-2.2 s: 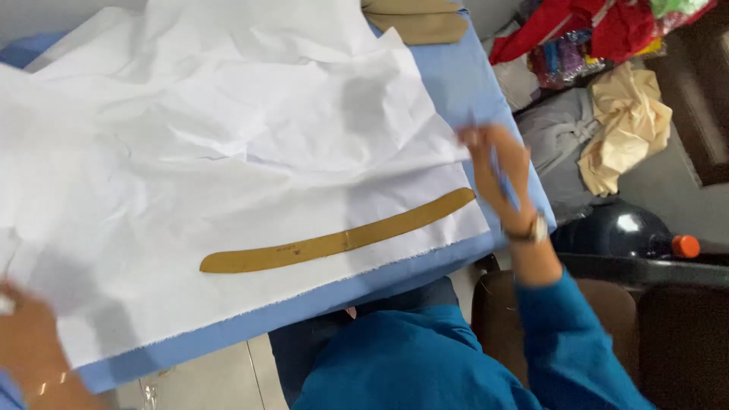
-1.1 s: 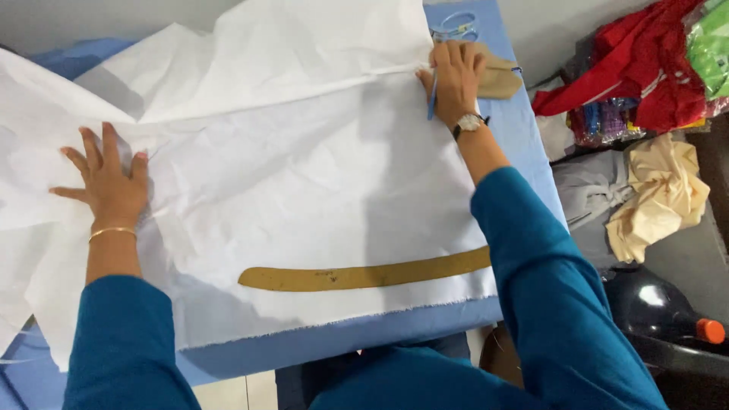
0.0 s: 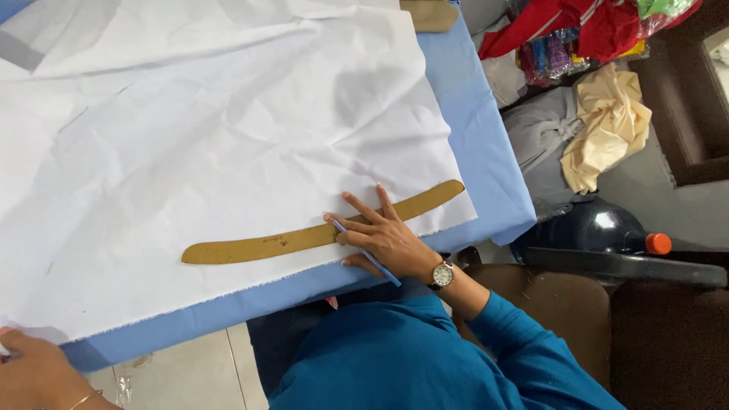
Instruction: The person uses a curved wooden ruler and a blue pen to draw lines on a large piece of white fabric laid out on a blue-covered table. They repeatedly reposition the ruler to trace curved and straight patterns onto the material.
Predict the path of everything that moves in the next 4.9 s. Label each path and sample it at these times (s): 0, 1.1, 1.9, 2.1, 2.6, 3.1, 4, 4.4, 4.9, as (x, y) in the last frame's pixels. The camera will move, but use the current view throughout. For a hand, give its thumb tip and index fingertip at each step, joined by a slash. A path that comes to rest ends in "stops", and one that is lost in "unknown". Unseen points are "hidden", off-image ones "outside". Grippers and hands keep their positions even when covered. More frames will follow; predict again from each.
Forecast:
curved wooden ruler: (334, 233) (331, 243) (338, 245) (337, 245) (338, 245) (341, 248) stops
blue pen: (368, 254) (393, 258) (464, 252) stops
left hand: (4, 331)/(18, 351) (318, 286)/(306, 249) (320, 287)/(312, 255) (322, 288)/(318, 260) (320, 289)/(317, 260) (321, 289)/(320, 263) (348, 286)/(341, 254) stops
right hand: (344, 260)/(344, 245) (361, 257)/(366, 238) (446, 234)/(449, 227) (441, 236)/(445, 226) (441, 236)/(446, 227) (451, 237)/(453, 230) (447, 237)/(448, 229) (450, 237)/(454, 229) (450, 238)/(455, 227)

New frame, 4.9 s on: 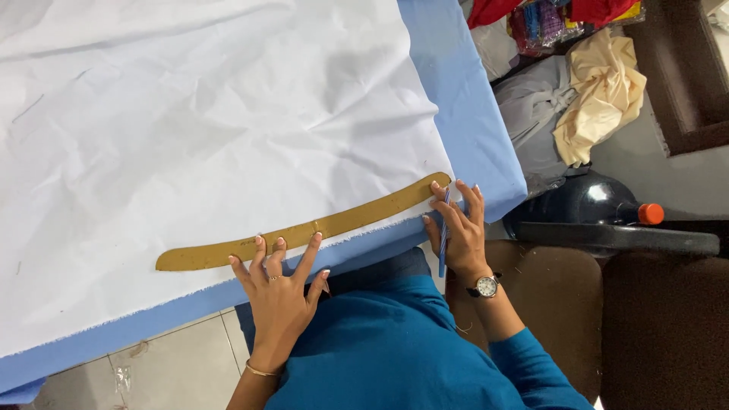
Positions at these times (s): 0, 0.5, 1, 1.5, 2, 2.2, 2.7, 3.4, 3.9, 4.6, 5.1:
blue pen: (444, 232) (444, 233) (445, 234) (446, 233) (447, 233) (447, 234) (452, 234) (429, 220) (430, 222) (493, 217) (453, 228)
right hand: (427, 216)/(432, 204) (427, 216)/(434, 206) (427, 216)/(429, 204) (427, 217)/(430, 205) (427, 216)/(432, 205) (425, 218)/(434, 209) (429, 207)/(432, 185) (415, 192)/(429, 194) (415, 192)/(427, 194) (476, 182)/(477, 189) (440, 200)/(439, 192)

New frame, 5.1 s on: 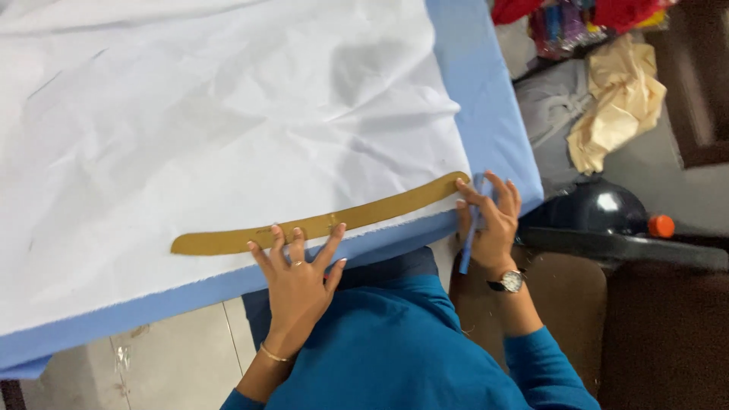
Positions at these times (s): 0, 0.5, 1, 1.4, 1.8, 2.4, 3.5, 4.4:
curved wooden ruler: (333, 222) (324, 224) (320, 226) (321, 226) (317, 226) (314, 228) (319, 225) (323, 223)
blue pen: (472, 228) (427, 191) (315, 181) (315, 192) (310, 202) (299, 208) (330, 177) (337, 189)
left hand: (343, 257)/(343, 226) (334, 258)/(330, 227) stops
right hand: (460, 199)/(460, 191) (381, 191)/(379, 189) (294, 207)/(301, 216) (293, 209)/(302, 213) (289, 215)/(301, 221) (285, 214)/(299, 223) (302, 198)/(305, 202) (313, 205)/(314, 210)

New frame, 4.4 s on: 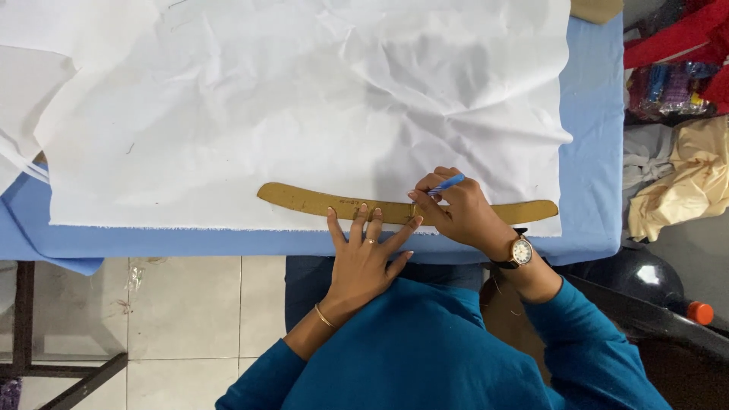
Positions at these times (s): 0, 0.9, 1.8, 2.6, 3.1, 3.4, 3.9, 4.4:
curved wooden ruler: (411, 213) (366, 213) (346, 213) (347, 215) (349, 215) (351, 215) (348, 215) (389, 222)
blue pen: (445, 184) (367, 185) (292, 173) (280, 178) (268, 181) (266, 182) (273, 175) (303, 176)
right hand: (416, 193)/(414, 198) (332, 192)/(330, 198) (272, 183)/(274, 188) (255, 186)/(258, 192) (240, 196)/(245, 201) (239, 198)/(244, 203) (249, 186)/(253, 193) (282, 185)/(283, 192)

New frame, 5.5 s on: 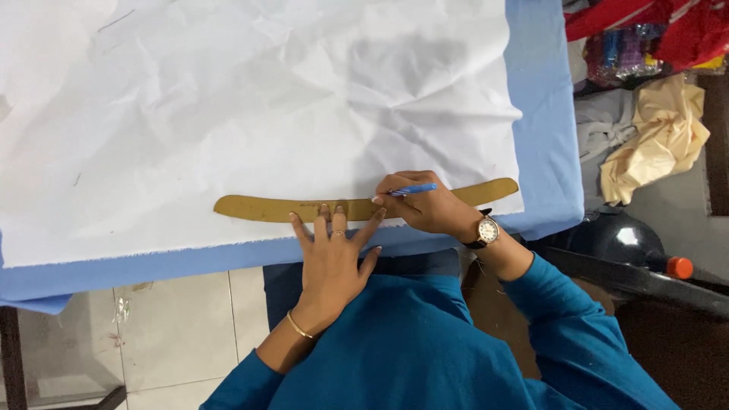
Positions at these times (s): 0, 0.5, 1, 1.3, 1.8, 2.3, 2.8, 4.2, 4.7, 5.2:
curved wooden ruler: (367, 210) (373, 209) (374, 209) (373, 209) (389, 206) (394, 207) (423, 206) (434, 206) stops
blue pen: (411, 190) (473, 189) (511, 185) (510, 188) (512, 190) (511, 190) (512, 190) (560, 187) (569, 185) (520, 200)
left hand: (377, 246)/(376, 218) (377, 247)/(383, 211) (380, 246)/(382, 212) (371, 243)/(382, 214) (362, 223)/(373, 226) (366, 208)/(373, 214) (358, 201)/(415, 208) (368, 206)/(420, 207) stops
right hand: (376, 196)/(379, 200) (436, 189)/(437, 196) (471, 187)/(470, 191) (470, 187)/(471, 193) (473, 187)/(474, 193) (473, 187)/(473, 193) (475, 189)/(474, 193) (519, 179)/(520, 186) (526, 175)/(526, 184) (492, 187)/(495, 197)

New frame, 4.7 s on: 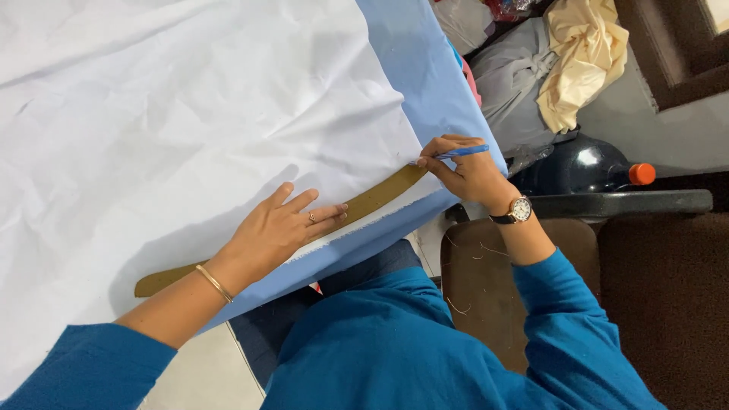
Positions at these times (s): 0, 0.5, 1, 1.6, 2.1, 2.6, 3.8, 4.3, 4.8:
blue pen: (460, 153) (417, 183) (410, 180) (451, 167) (464, 170) (455, 174) (447, 169) (446, 178) (424, 190)
right hand: (417, 156)/(422, 164) (386, 180)/(395, 188) (379, 182)/(387, 191) (414, 159)/(418, 169) (428, 157)/(434, 170) (425, 160)/(434, 176) (419, 157)/(427, 169) (421, 166)/(430, 177) (401, 183)/(414, 191)

